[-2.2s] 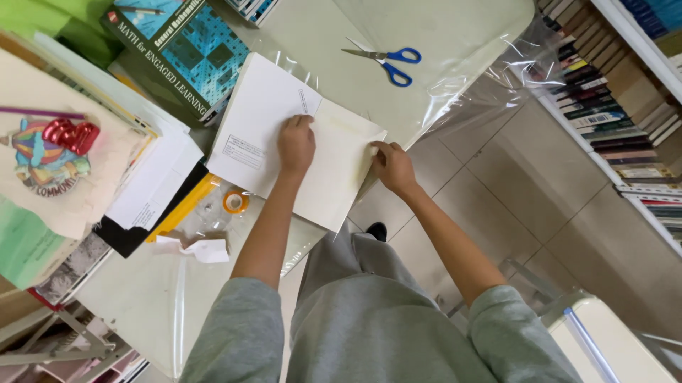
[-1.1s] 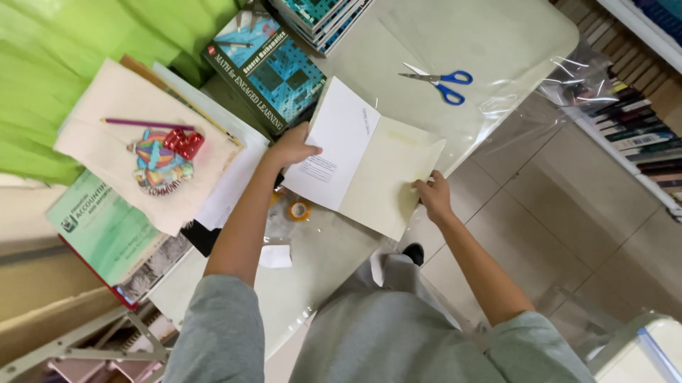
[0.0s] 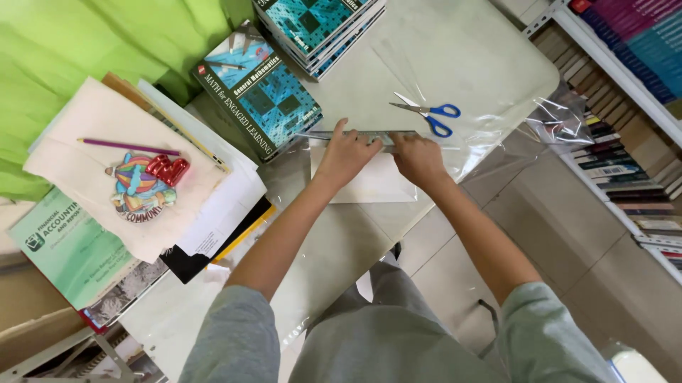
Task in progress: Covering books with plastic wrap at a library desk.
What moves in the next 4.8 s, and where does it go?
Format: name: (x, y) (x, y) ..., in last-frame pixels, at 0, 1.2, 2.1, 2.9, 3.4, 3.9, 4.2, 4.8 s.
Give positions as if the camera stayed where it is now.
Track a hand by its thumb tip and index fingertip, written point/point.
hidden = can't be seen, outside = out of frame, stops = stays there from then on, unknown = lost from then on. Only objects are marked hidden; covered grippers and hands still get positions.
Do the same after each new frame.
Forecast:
math textbook in a clear plastic cover: (362, 165) (368, 159) (390, 154) (394, 171) (398, 175) stops
left hand: (363, 148)/(374, 142) (349, 194)/(349, 168) (340, 164)/(334, 159) (346, 185)/(317, 154) (332, 179)/(333, 161) (333, 171)/(334, 154) (337, 175)/(336, 156) (334, 181)/(334, 159)
right hand: (394, 150)/(394, 128) (401, 181)/(383, 167) (452, 156)/(448, 147) (359, 168)/(352, 140) (360, 178)/(354, 151) (347, 142)/(331, 135) (335, 142)/(322, 139) (340, 144)/(332, 141)

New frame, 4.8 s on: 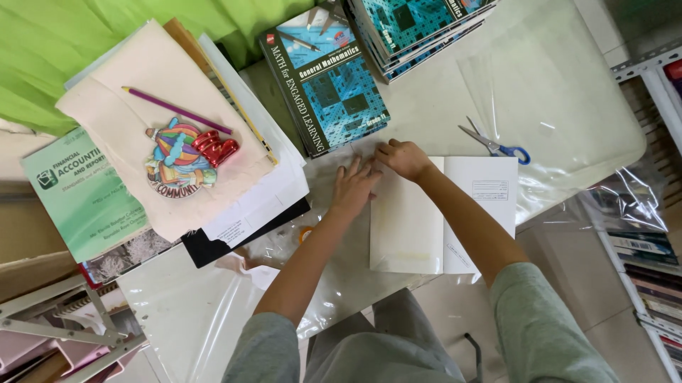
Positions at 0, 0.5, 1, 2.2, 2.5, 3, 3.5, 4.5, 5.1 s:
left hand: (371, 197)/(378, 174) (372, 198)/(379, 172) (374, 159)/(375, 156) (371, 161)/(373, 159) (364, 166)/(367, 167) (369, 170)/(371, 167) (374, 185)/(370, 179) (368, 182)/(370, 177) (369, 185)/(378, 175)
right hand: (388, 160)/(381, 155) (393, 165)/(383, 156) (396, 170)/(385, 156) (430, 165)/(431, 162) (432, 171)/(428, 165) (433, 179)/(427, 168) (432, 183)/(430, 169) (419, 191)/(417, 168) (420, 194)/(414, 166)

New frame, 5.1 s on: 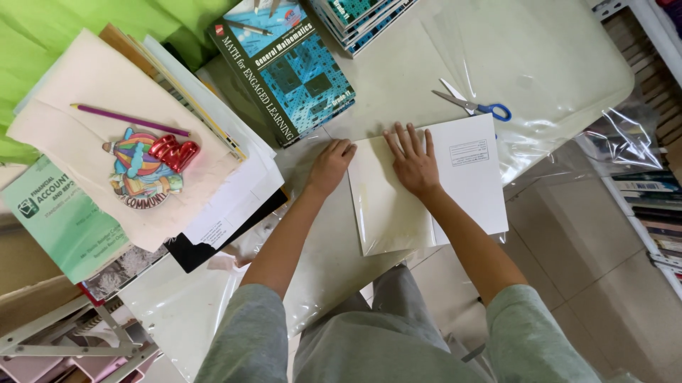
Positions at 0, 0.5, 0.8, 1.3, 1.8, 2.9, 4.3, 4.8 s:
left hand: (346, 157)/(353, 146) (346, 158)/(352, 148) (345, 162)/(352, 147) (342, 173)/(350, 160) (350, 168)/(350, 158) (346, 185)/(347, 181) (342, 190)/(346, 181) (342, 196)/(345, 181)
right hand: (399, 159)/(388, 131) (396, 158)/(385, 134) (397, 159)/(387, 139) (400, 156)/(398, 142) (394, 160)/(396, 143) (394, 169)/(389, 149) (399, 174)/(391, 152) (401, 190)/(415, 157)

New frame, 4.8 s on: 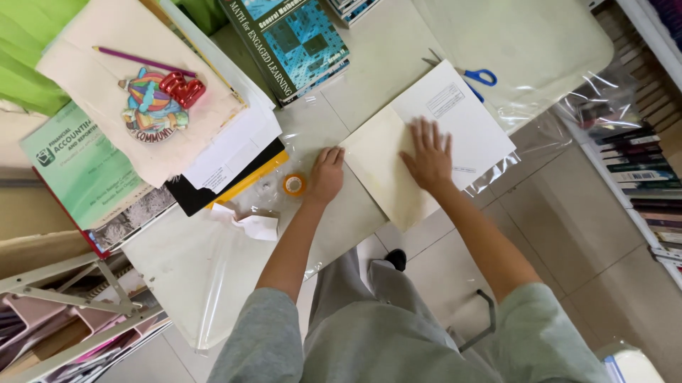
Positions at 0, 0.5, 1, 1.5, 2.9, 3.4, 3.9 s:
math textbook in a clear plastic cover: (426, 146) (419, 125) (424, 122) (427, 125) (415, 113) (414, 118) (410, 127)
left hand: (340, 166)/(343, 150) (350, 188)/(343, 160) (353, 188)/(346, 157) (378, 193)/(348, 156) (381, 210)/(344, 158) (374, 194)/(348, 170) (344, 173)/(345, 172)
right hand: (397, 156)/(411, 125) (428, 151)/(443, 117) (426, 218)/(428, 210) (429, 206)/(427, 210) (492, 179)/(493, 186) (410, 144)/(419, 124) (389, 161)/(403, 134)

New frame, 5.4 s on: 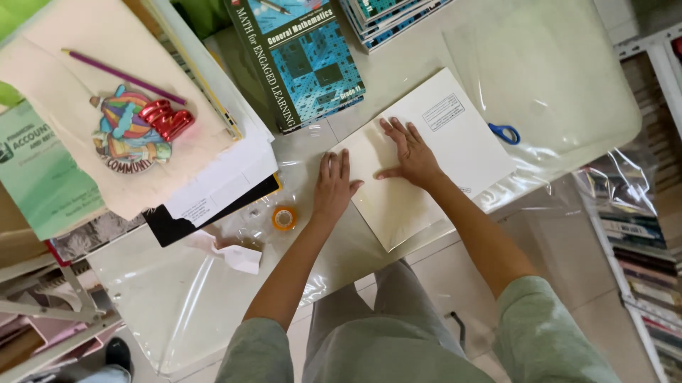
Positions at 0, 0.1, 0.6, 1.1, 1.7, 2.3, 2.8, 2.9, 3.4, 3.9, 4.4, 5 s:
left hand: (363, 182)/(344, 150) (362, 181)/(343, 151) (357, 171)/(346, 152) (366, 155)/(355, 142) (367, 152)/(351, 143) (369, 149)/(353, 149) (353, 147)/(352, 147) (352, 148)/(351, 146) (350, 153)/(350, 152) (353, 156)/(351, 149) (353, 148)/(348, 144) (356, 145)/(351, 145)
right hand: (377, 181)/(387, 124) (374, 179)/(386, 123) (385, 147)/(390, 122) (382, 159)/(376, 148) (381, 148)/(376, 139) (374, 148)/(378, 142) (367, 135)/(372, 130) (366, 135)/(371, 130) (370, 137)/(376, 132) (369, 141)/(372, 139) (368, 136)/(371, 134) (374, 135)/(378, 137)

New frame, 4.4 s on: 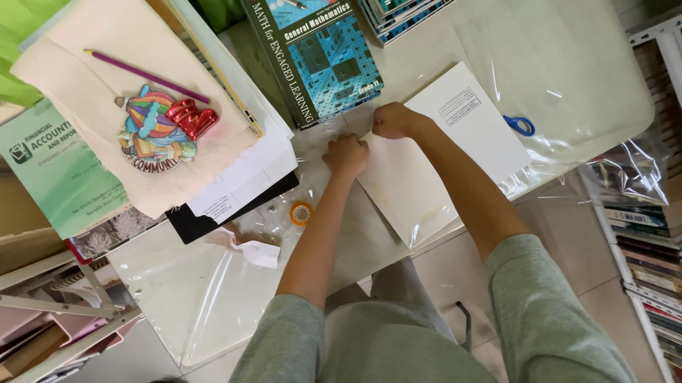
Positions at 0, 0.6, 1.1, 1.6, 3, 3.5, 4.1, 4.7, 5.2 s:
math textbook in a clear plastic cover: (439, 155) (439, 154) (437, 153) (437, 152) (434, 153) (436, 158) (449, 168) (461, 156) (454, 160)
left hand: (361, 144)/(356, 140) (365, 141)/(359, 140) (362, 142)/(358, 138) (364, 144)/(357, 138) (358, 144)/(347, 146) (349, 147)/(341, 146) (374, 147)/(369, 145) (455, 165)/(449, 129) (466, 176)/(450, 129)
right hand: (376, 131)/(379, 129) (382, 130)/(386, 132) (380, 131)/(384, 129) (382, 134)/(382, 127) (375, 138)/(386, 123) (404, 126)/(411, 121) (416, 176)/(421, 156) (502, 158)/(492, 159) (494, 163)/(501, 150)

